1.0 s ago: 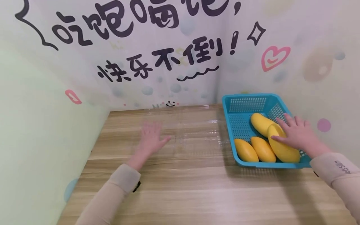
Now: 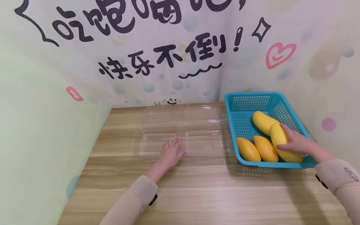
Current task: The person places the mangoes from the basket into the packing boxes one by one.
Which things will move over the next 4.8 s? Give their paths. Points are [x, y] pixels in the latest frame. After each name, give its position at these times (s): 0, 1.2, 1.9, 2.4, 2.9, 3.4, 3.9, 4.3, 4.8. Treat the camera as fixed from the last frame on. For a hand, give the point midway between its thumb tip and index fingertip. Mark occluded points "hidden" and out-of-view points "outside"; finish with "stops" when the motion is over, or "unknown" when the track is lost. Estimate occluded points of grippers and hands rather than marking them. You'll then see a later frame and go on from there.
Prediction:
large yellow mango: [286, 143] [257, 119] [206, 125] [195, 134] [193, 138] [195, 139] [195, 139] stops
right hand: [276, 134] [250, 109] [200, 116] [188, 128] [188, 133] [189, 136] [189, 136] [189, 137] [215, 105]

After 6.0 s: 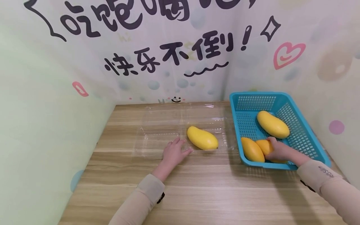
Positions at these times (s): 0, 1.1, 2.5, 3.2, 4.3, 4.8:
small orange mango: [270, 151] [253, 121] [219, 134] [218, 136] [214, 141] [214, 141]
right hand: [265, 148] [248, 117] [213, 129] [212, 133] [216, 118] [217, 121]

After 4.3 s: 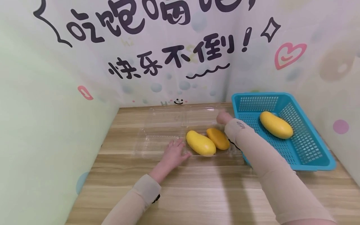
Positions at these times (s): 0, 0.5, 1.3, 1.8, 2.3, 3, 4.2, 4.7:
clear plastic clamshell box: [208, 136] [206, 137] [204, 136] [204, 134] [205, 133] [206, 136] [207, 144] [208, 145]
left hand: [187, 150] [185, 149] [183, 127] [183, 122] [183, 119] [180, 113] [180, 148] [181, 151]
right hand: [218, 119] [219, 122] [224, 121] [224, 120] [224, 117] [229, 103] [233, 159] [233, 157]

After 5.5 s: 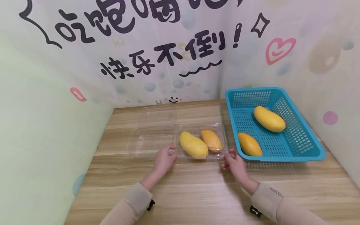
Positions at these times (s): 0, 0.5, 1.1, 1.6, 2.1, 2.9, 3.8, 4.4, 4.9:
large yellow mango: [193, 146] [193, 146] [193, 146] [193, 146] [193, 146] [195, 138] [195, 123] [195, 113] [195, 114]
small orange mango: [212, 141] [212, 141] [212, 141] [212, 141] [212, 141] [212, 134] [211, 119] [210, 109] [210, 109]
clear plastic clamshell box: [202, 142] [202, 142] [202, 142] [202, 141] [202, 142] [202, 134] [202, 120] [201, 110] [201, 111]
left hand: [176, 151] [177, 159] [180, 158] [180, 159] [180, 159] [185, 149] [202, 129] [201, 118] [196, 114]
right hand: [226, 151] [225, 153] [224, 154] [224, 153] [225, 153] [222, 147] [212, 165] stops

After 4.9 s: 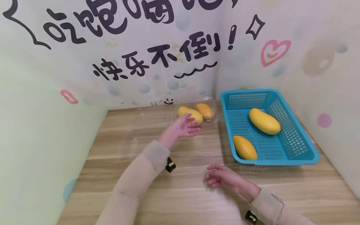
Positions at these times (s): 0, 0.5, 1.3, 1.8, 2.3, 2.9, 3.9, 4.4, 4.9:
clear plastic clamshell box: [150, 134] [150, 134] [149, 134] [147, 134] [146, 133] [150, 130] [186, 129] [192, 133] [198, 135]
left hand: [191, 116] [123, 118] [126, 138] [125, 137] [124, 137] [127, 132] [159, 129] [167, 135] [173, 139]
right hand: [208, 170] [207, 172] [209, 173] [209, 173] [209, 173] [209, 173] [209, 173] [205, 178] [219, 162]

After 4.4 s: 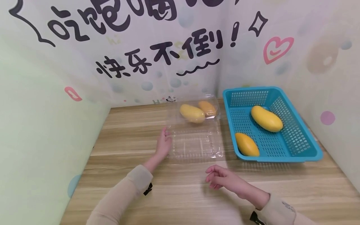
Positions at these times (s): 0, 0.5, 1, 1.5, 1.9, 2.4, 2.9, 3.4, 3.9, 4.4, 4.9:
small orange mango: [247, 144] [247, 144] [247, 144] [246, 145] [246, 145] [247, 145] [247, 145] [250, 138] [233, 127] [199, 142] [194, 155]
clear plastic clamshell box: [194, 130] [201, 132] [203, 134] [205, 141] [205, 141] [203, 139] stops
left hand: [170, 132] [175, 136] [177, 139] [178, 143] [181, 155] [179, 154] stops
right hand: [208, 175] [222, 159] [240, 132] [241, 141] [241, 141] [239, 141] [239, 141] [243, 132] [226, 122] [193, 139] [187, 153]

